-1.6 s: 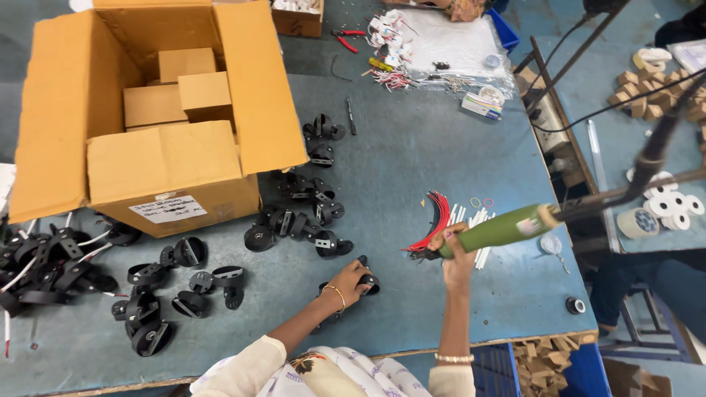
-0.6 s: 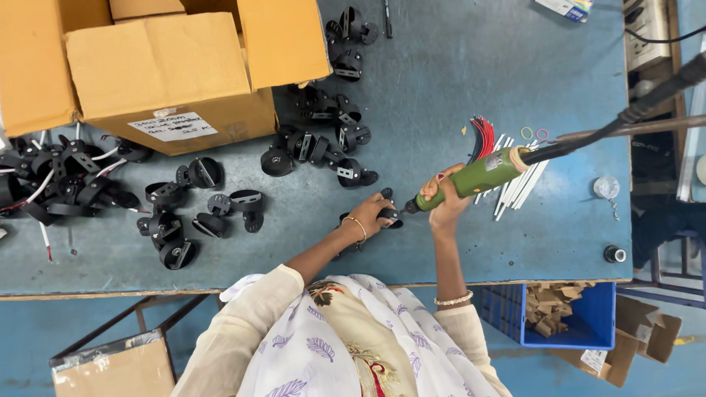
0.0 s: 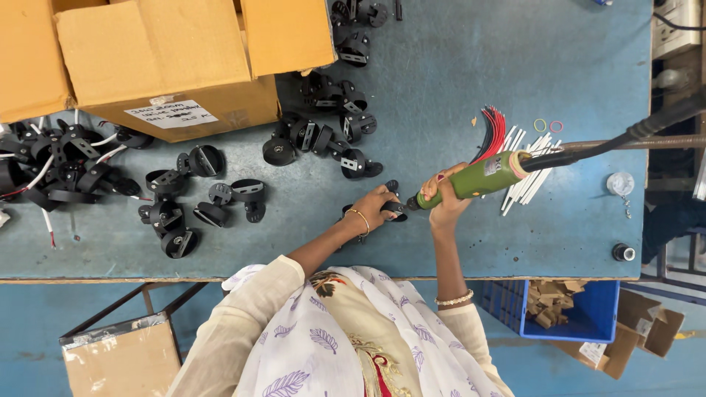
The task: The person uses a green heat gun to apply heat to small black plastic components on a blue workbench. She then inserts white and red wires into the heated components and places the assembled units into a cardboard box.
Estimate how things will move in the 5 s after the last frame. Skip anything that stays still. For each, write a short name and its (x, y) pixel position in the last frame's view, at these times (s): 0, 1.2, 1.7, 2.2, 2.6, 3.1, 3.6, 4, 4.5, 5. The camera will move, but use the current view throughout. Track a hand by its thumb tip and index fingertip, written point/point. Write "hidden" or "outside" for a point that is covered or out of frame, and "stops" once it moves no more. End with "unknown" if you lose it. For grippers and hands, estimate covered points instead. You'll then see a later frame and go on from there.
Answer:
green electric screwdriver (heat gun): (474, 180) (567, 220) (488, 179) (480, 180) (477, 180) (473, 178) (472, 181) (505, 180) (547, 211) (536, 214)
black round plastic component with metal bracket: (393, 207) (392, 208) (391, 207) (390, 208) (391, 207) (392, 208) (392, 208) (393, 207) (394, 199) (390, 191)
left hand: (395, 217)/(396, 203) (394, 218)/(396, 204) (393, 218)/(397, 204) (392, 217)/(397, 202) (392, 216)/(397, 201) (397, 219)/(397, 203) (396, 218)/(396, 202) (398, 217)/(396, 201) (389, 200)/(391, 187) (396, 199)/(400, 192)
right hand: (443, 179)/(447, 177) (580, 254)/(526, 208) (505, 202)/(463, 180) (495, 199)/(456, 175) (492, 198)/(453, 175) (496, 197)/(451, 175) (490, 197)/(448, 175) (525, 205)/(477, 173) (568, 238)/(514, 204) (555, 239)/(506, 205)

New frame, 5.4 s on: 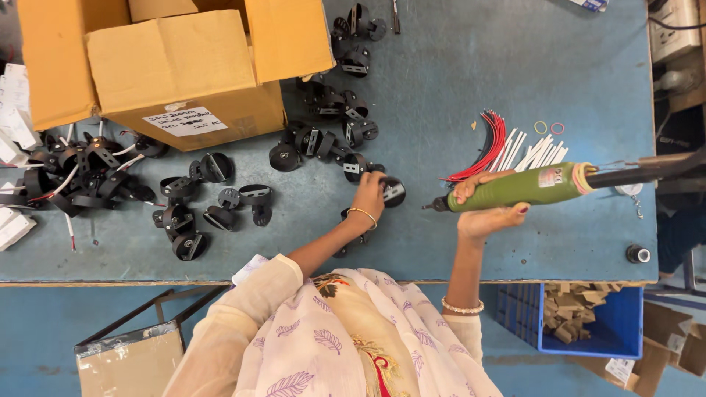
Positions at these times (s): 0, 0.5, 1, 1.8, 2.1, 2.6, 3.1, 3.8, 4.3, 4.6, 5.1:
green electric screwdriver (heat gun): (516, 189) (492, 177) (503, 181) (475, 187) (474, 187) (475, 188) (474, 190) (473, 183) (466, 184) (473, 184) (481, 182)
black round plastic component with metal bracket: (390, 192) (399, 196) (400, 201) (399, 203) stops
left hand: (382, 189)/(384, 179) (388, 212)/(403, 198) (389, 210)/(404, 200) (386, 210)/(392, 200) stops
right hand: (533, 211)/(489, 184) (510, 197)/(468, 173) (523, 200)/(479, 178) (489, 206)/(452, 182) (489, 207)/(452, 183) (489, 207)/(453, 183) (485, 210)/(453, 184) (485, 200)/(452, 178) (481, 205)/(448, 181) (485, 203)/(453, 179) (495, 201)/(460, 179)

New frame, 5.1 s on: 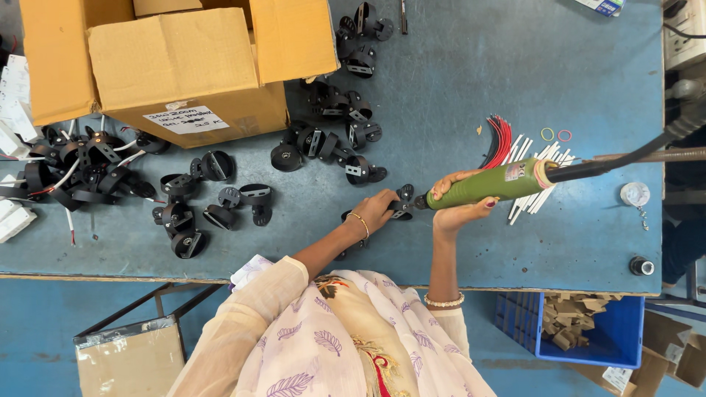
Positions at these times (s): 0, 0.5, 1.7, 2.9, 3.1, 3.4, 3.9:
green electric screwdriver (heat gun): (487, 184) (580, 210) hidden hidden hidden hidden hidden
black round plastic component with metal bracket: (403, 205) (395, 207) (208, 237) (160, 210) (179, 196) (207, 188) (213, 186)
black round plastic component with metal bracket: hidden hidden (329, 226) (329, 226) (329, 226) (329, 226) (343, 235)
left hand: (391, 211)/(395, 198) (390, 203)/(388, 198) (201, 246)/(204, 235) (145, 216)/(154, 214) (171, 203)/(172, 201) (200, 190)/(199, 188) (302, 225)/(302, 203)
right hand: (500, 204)/(464, 179) (608, 244)/(547, 198) (203, 250)/(210, 235) (245, 187)/(249, 182) (344, 196)/(350, 194) (365, 239)/(381, 230) (354, 248)/(359, 232)

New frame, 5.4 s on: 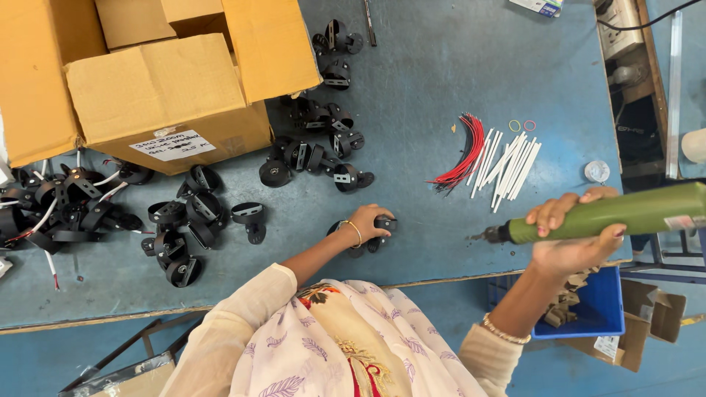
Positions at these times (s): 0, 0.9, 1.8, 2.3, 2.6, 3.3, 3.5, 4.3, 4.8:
green electric screwdriver (heat gun): (607, 216) (555, 224) (466, 204) (466, 204) (459, 207) (463, 199) (464, 199) (461, 204) (513, 209)
right hand: (635, 233)/(583, 207) (569, 254)/(533, 209) (447, 191)/(457, 190) (447, 193)/(458, 189) (439, 197)/(450, 193) (482, 215)/(454, 184) (474, 211)/(456, 185) (466, 217)/(452, 189) (523, 223)/(505, 192)

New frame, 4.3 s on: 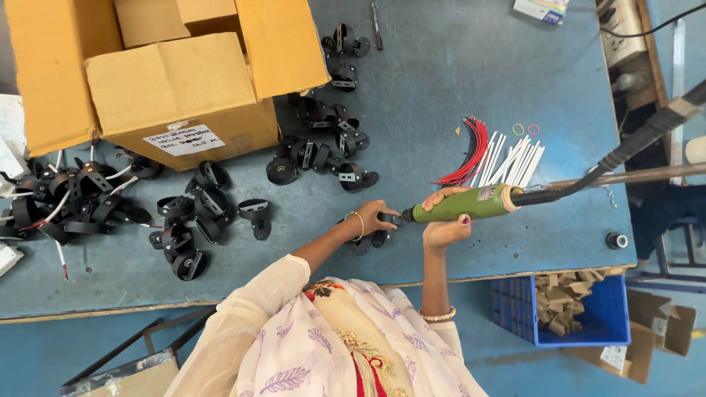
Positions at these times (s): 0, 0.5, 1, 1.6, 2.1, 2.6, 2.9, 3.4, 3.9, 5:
green electric screwdriver (heat gun): (463, 204) (515, 209) (517, 217) (499, 205) (486, 195) (477, 188) (474, 189) (474, 190) (466, 192) (467, 192)
left hand: (393, 231)/(400, 215) (386, 226)/(396, 213) (377, 211)/(369, 210) (381, 222)/(385, 211) stops
right hand: (468, 216)/(455, 189) (525, 222)/(507, 193) (526, 229)/(505, 203) (509, 217)/(490, 188) (505, 214)/(471, 185) (496, 205)/(461, 179) (492, 205)/(460, 179) (493, 208)/(458, 179) (483, 209)/(451, 180) (478, 203)/(455, 179)

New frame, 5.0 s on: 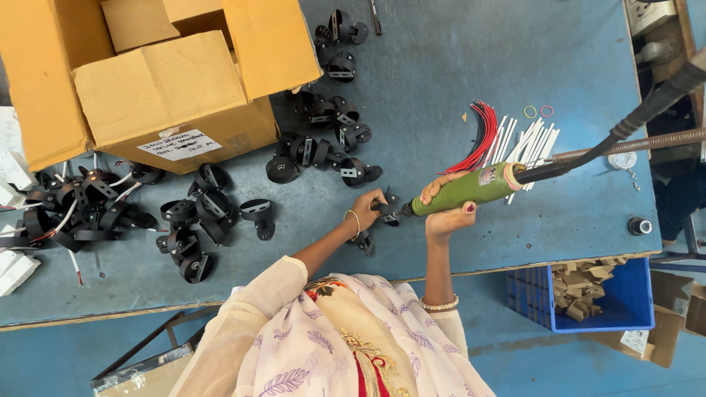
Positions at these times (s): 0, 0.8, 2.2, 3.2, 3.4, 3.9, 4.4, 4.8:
green electric screwdriver (heat gun): (464, 190) (596, 214) hidden hidden hidden hidden hidden (649, 227)
black round plastic component with metal bracket: (388, 211) (378, 221) (179, 232) (176, 219) (172, 221) (149, 229) stops
black round plastic component with metal bracket: (363, 244) (363, 244) (363, 244) (363, 244) (363, 244) (359, 234) (377, 222) (377, 216)
left hand: (382, 212)/(384, 206) (373, 217)/(369, 215) (172, 233)/(175, 230) (158, 224)/(166, 222) (157, 227)/(158, 227) (219, 217)/(206, 204) (380, 230)/(374, 213) (377, 230)/(379, 217)
right hand: (476, 202)/(452, 176) (606, 231)/(590, 192) (175, 233)/(181, 230) (307, 203)/(308, 201) (370, 225)/(373, 218) (357, 249)/(361, 223) (509, 224)/(523, 222) (689, 244)/(690, 221)

